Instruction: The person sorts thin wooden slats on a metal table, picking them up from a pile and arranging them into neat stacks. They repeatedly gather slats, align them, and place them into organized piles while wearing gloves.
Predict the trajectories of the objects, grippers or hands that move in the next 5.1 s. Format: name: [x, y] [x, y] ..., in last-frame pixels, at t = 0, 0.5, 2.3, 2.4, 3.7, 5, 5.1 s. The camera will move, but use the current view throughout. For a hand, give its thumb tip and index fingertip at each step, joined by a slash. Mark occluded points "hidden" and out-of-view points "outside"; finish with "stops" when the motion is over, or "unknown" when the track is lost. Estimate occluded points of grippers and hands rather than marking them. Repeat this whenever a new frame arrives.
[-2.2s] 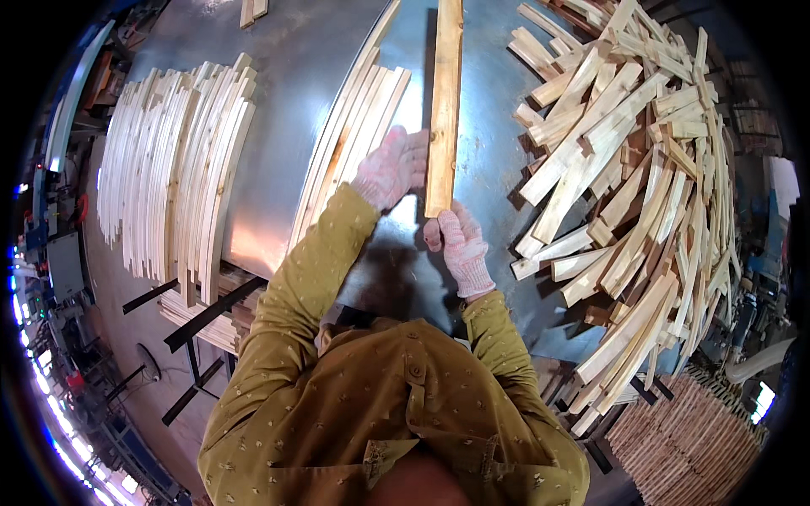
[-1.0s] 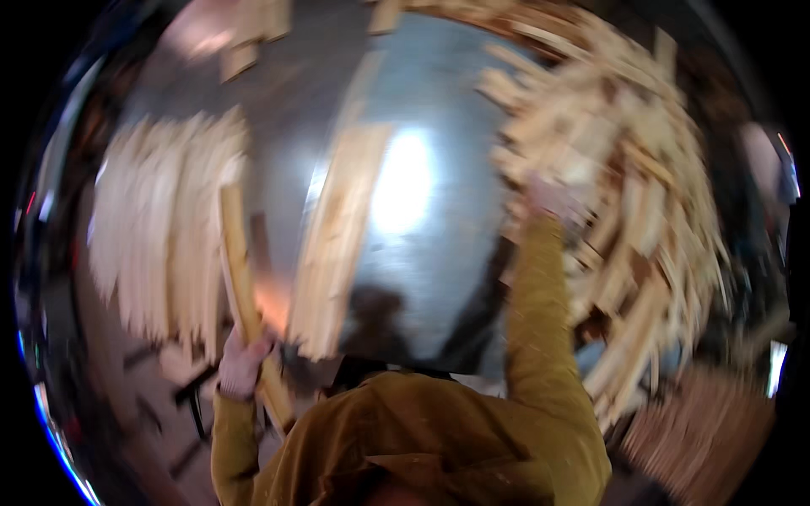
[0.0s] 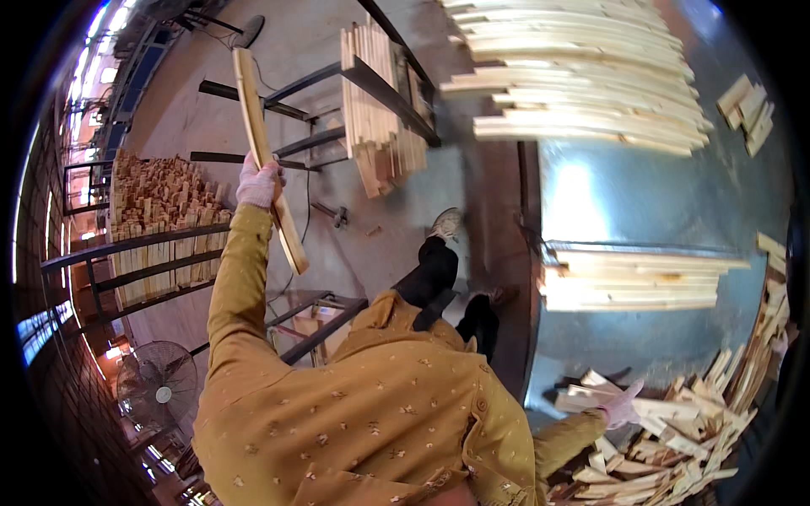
knotty wooden slat: [263, 159] [352, 87] hidden hidden hidden hidden hidden
bundle of aligned slats: [633, 281] [633, 281] [633, 281] [633, 281] [683, 299] hidden hidden
pale wooden slat: [620, 405] [532, 430] [659, 349] [656, 335] hidden hidden hidden
left hand: [275, 163]/[269, 149] [334, 91]/[333, 83] [617, 280]/[616, 255] [636, 260]/[638, 229] [659, 288]/[651, 262] unknown
right hand: [640, 380]/[634, 414] [539, 416]/[552, 411] [644, 327]/[638, 330] [647, 326]/[638, 330] [639, 322]/[653, 324] unknown

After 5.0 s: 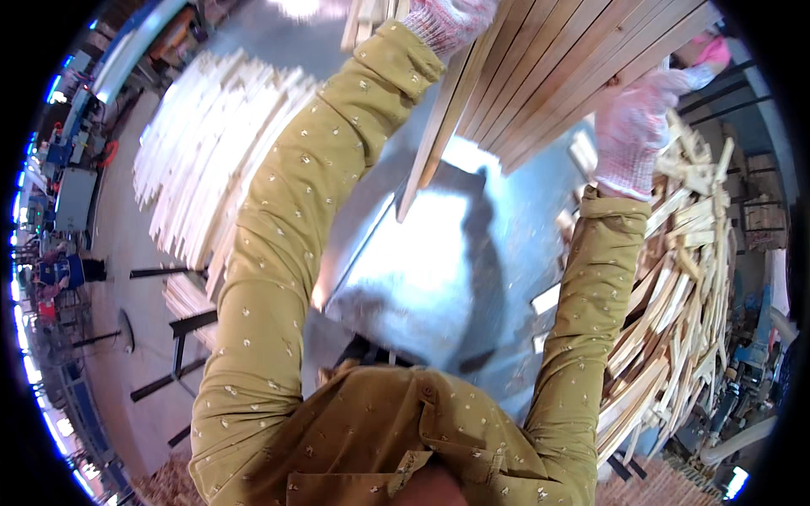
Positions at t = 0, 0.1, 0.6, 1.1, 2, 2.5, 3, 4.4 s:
bundle of aligned slats: [557, 63] outside [445, 249] [297, 191] [283, 187] [273, 198] [256, 193] [256, 193]
long slats with orange knot: hidden hidden [440, 205] [285, 145] [175, 179] [170, 218] [257, 169] [301, 183]
left hand: outside outside [442, 232]/[448, 194] [283, 185]/[288, 143] [159, 210]/[188, 179] [167, 231]/[180, 197] [245, 181]/[258, 154] [257, 217]/[230, 185]
right hand: [636, 85]/[658, 69] [657, 40]/[697, 41] [467, 245]/[499, 216] [313, 196]/[358, 155] [262, 201]/[307, 181] [248, 203]/[299, 178] [241, 249]/[273, 210] [314, 259]/[316, 236]

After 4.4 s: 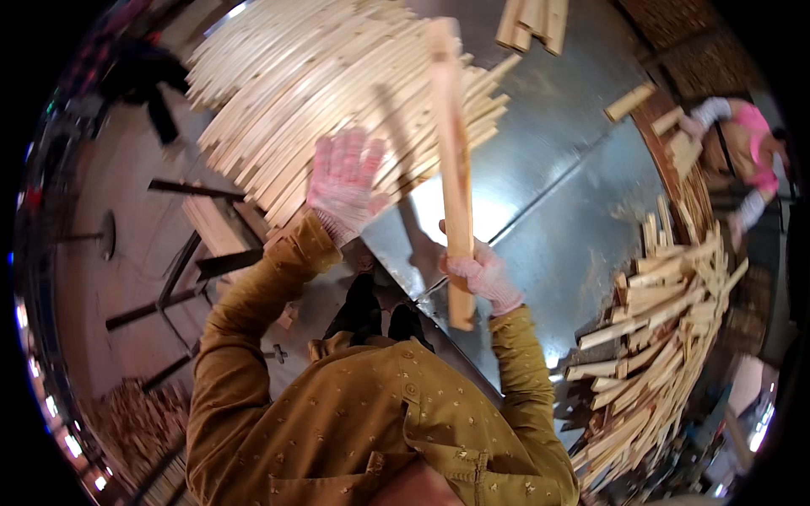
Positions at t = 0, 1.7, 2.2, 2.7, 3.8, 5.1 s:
flat wooden slat: hidden hidden hidden [585, 288] [541, 253] [548, 238]
long pale wooden slat: hidden hidden [655, 317] [638, 320] [550, 267] [538, 258]
pair of tan wooden slats: hidden hidden [650, 295] [650, 295] [634, 307] [592, 326]
left hand: [387, 185]/[386, 137] [187, 270]/[185, 266] [501, 319]/[521, 305] [580, 312]/[572, 314] [525, 273]/[506, 275] [501, 314]/[497, 298]
right hand: [448, 259]/[444, 231] [391, 208]/[423, 193] [637, 299]/[647, 322] [591, 323]/[607, 332] [613, 308]/[629, 327] [508, 343]/[545, 335]

